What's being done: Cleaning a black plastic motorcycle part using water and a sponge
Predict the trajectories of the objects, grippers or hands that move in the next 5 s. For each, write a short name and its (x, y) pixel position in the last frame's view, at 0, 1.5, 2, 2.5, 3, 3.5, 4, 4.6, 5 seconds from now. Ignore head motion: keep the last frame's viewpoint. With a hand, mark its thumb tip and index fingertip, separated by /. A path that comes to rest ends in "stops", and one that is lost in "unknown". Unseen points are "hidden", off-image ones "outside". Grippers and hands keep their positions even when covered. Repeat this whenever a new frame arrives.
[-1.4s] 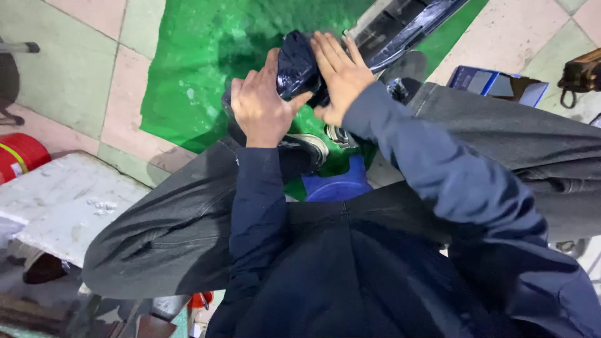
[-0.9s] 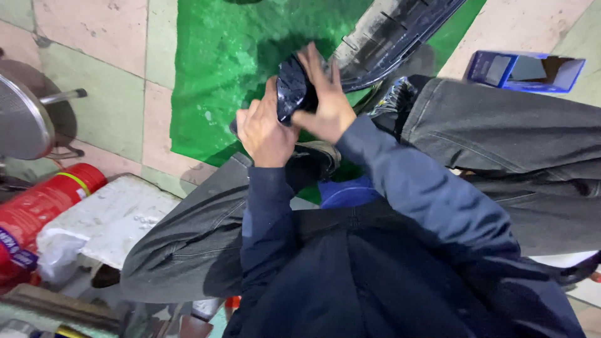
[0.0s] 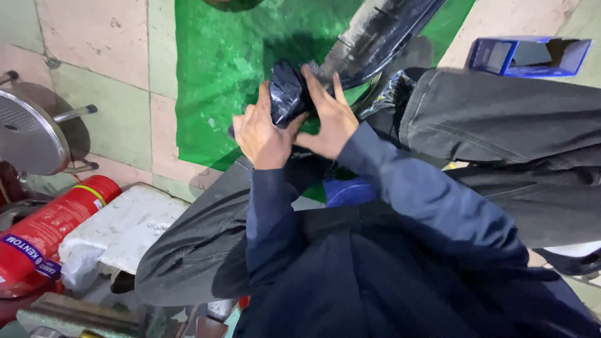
black plastic motorcycle panel: (362, 52) (364, 58) (365, 59) (363, 61) (353, 62) (356, 64) (349, 64) (359, 58) (361, 63)
small grey sanding sponge: (322, 75) (307, 63) (316, 76) (304, 63) (315, 87) (301, 66) (316, 85) (316, 89) (299, 63)
left hand: (307, 112)/(264, 83) (297, 118)/(268, 87) (315, 116)/(269, 88) (297, 119)/(270, 86) (310, 115)/(264, 88) (304, 115)/(263, 88) (306, 115)/(262, 87) (304, 118)/(263, 83) (293, 113)/(268, 90)
right hand: (298, 136)/(306, 66) (288, 117)/(289, 60) (296, 129)/(301, 71) (288, 118)/(288, 57) (299, 140)/(304, 92) (281, 106)/(288, 59) (295, 125)/(305, 77) (289, 139)/(299, 93) (286, 102)/(283, 61)

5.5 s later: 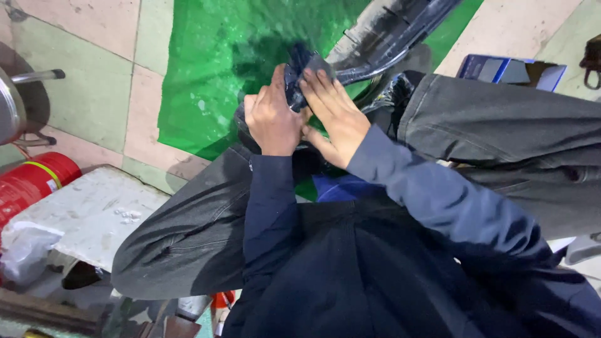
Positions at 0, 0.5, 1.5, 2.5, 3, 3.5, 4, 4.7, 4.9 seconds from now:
black plastic motorcycle panel: (371, 49) (383, 25) (367, 32) (365, 42) (357, 39) (358, 40) (356, 45) (368, 47) (362, 45)
small grey sanding sponge: (317, 68) (325, 53) (291, 54) (287, 44) (287, 56) (293, 48) (289, 74) (295, 43) (289, 61)
left hand: (314, 97)/(281, 66) (315, 97)/(272, 63) (308, 101)/(269, 60) (282, 83)/(274, 65) (274, 99)/(269, 67) (287, 111)/(265, 95) (280, 105)/(277, 99) (287, 109)/(279, 101) (274, 107)/(279, 97)
right hand: (304, 127)/(303, 82) (322, 65)/(311, 54) (316, 82)/(286, 56) (285, 83)/(281, 48) (288, 99)/(281, 63) (294, 84)/(288, 48) (280, 131)/(276, 88) (287, 84)/(288, 45) (283, 103)/(277, 67)

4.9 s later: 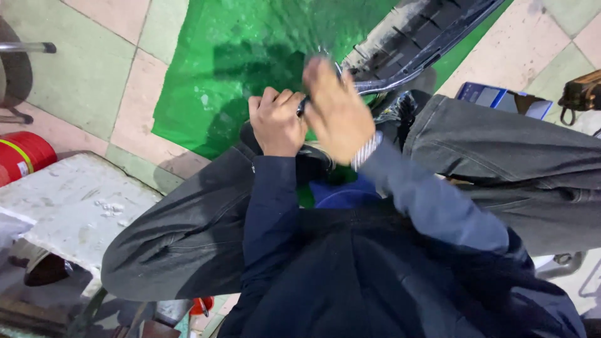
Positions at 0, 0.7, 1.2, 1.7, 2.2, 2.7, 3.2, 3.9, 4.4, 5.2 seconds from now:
black plastic motorcycle panel: (393, 58) (400, 62) (392, 66) (388, 68) (381, 68) (380, 66) (388, 69) stops
small grey sanding sponge: (319, 64) (327, 67) (334, 58) (327, 72) (324, 84) (325, 74) (328, 65) (332, 54) (331, 56) (333, 66)
left hand: (296, 108)/(302, 99) (305, 104)/(303, 111) (313, 106)/(297, 96) (307, 111)/(296, 102) (303, 111)/(297, 107) (305, 107)/(298, 108) (308, 108)/(302, 101) (312, 106)/(303, 102) (314, 108)/(304, 102) (309, 111)/(304, 101)
right hand: (308, 104)/(306, 68) (313, 104)/(315, 67) (320, 96)/(327, 60) (309, 117)/(307, 104) (301, 133)/(306, 93) (303, 122)/(305, 84) (306, 113)/(312, 69) (318, 87)/(321, 53) (318, 95)/(317, 56) (315, 109)/(319, 71)

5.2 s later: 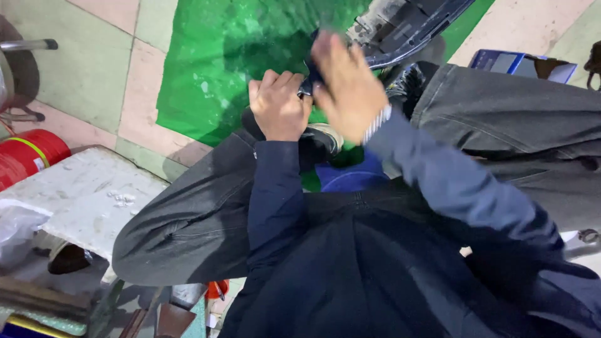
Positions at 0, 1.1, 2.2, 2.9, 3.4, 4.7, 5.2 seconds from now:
small grey sanding sponge: (329, 39) (325, 44) (325, 58) (326, 40) (326, 36) (330, 48) (326, 23)
left hand: (307, 90)/(301, 80) (300, 87)/(301, 83) (318, 83)/(299, 89) (305, 92)/(302, 85) (304, 92)/(300, 79) (311, 79)/(299, 81) (299, 79)/(298, 89)
right hand: (312, 88)/(314, 46) (307, 93)/(311, 48) (315, 104)/(307, 64) (311, 86)/(311, 43) (312, 81)/(310, 39) (303, 100)/(313, 55) (303, 73)/(305, 33)

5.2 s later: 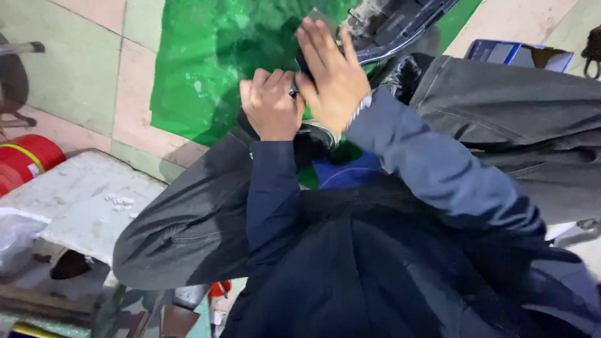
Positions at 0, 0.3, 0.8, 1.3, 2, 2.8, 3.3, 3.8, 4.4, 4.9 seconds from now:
black plastic motorcycle panel: (383, 30) (386, 29) (384, 31) (377, 31) (381, 34) (368, 38) (368, 34) (380, 27) (364, 28) outside
small grey sanding sponge: (318, 23) (318, 25) (322, 25) (317, 57) (318, 20) (323, 65) (337, 46) (338, 30) hidden hidden
left hand: (293, 80)/(293, 90) (299, 83)/(293, 88) (299, 82)/(294, 85) (295, 78)/(292, 85) (299, 87)/(292, 78) (297, 84)/(290, 75) (293, 76)/(283, 58) (294, 60)/(285, 66) (287, 48)/(273, 57) (286, 36)/(270, 11)
right hand: (297, 74)/(298, 34) (300, 78)/(303, 32) (308, 70)/(309, 29) (301, 105)/(296, 66) (303, 65)/(304, 25) (296, 114)/(311, 71) (302, 89)/(329, 49) (296, 77)/(324, 34) (385, 43)/outside outside

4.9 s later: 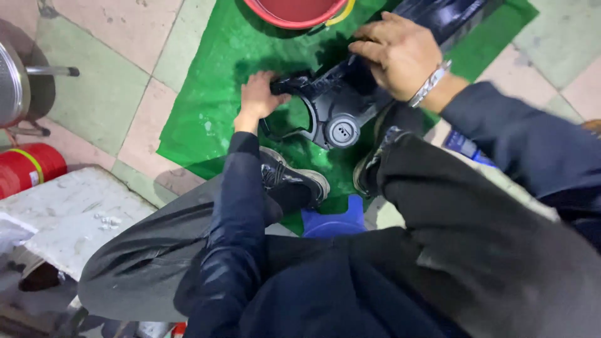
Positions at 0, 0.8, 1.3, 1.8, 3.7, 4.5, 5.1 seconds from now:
black plastic motorcycle panel: (357, 80) (338, 76) (339, 84) (338, 89) (332, 85) (334, 89) (334, 90)
small grey sanding sponge: hidden (291, 69) (286, 81) (291, 68) (290, 65) (280, 78) (288, 73)
left hand: (289, 98)/(278, 76) (292, 86)/(301, 71) (285, 120)/(295, 83) (280, 101)/(301, 73) (286, 106)/(294, 68) (270, 109)/(285, 81) (287, 105)/(293, 76)
right hand: (366, 54)/(350, 44) (326, 65)/(337, 33) (328, 67)/(337, 37) (330, 69)/(338, 39) unknown

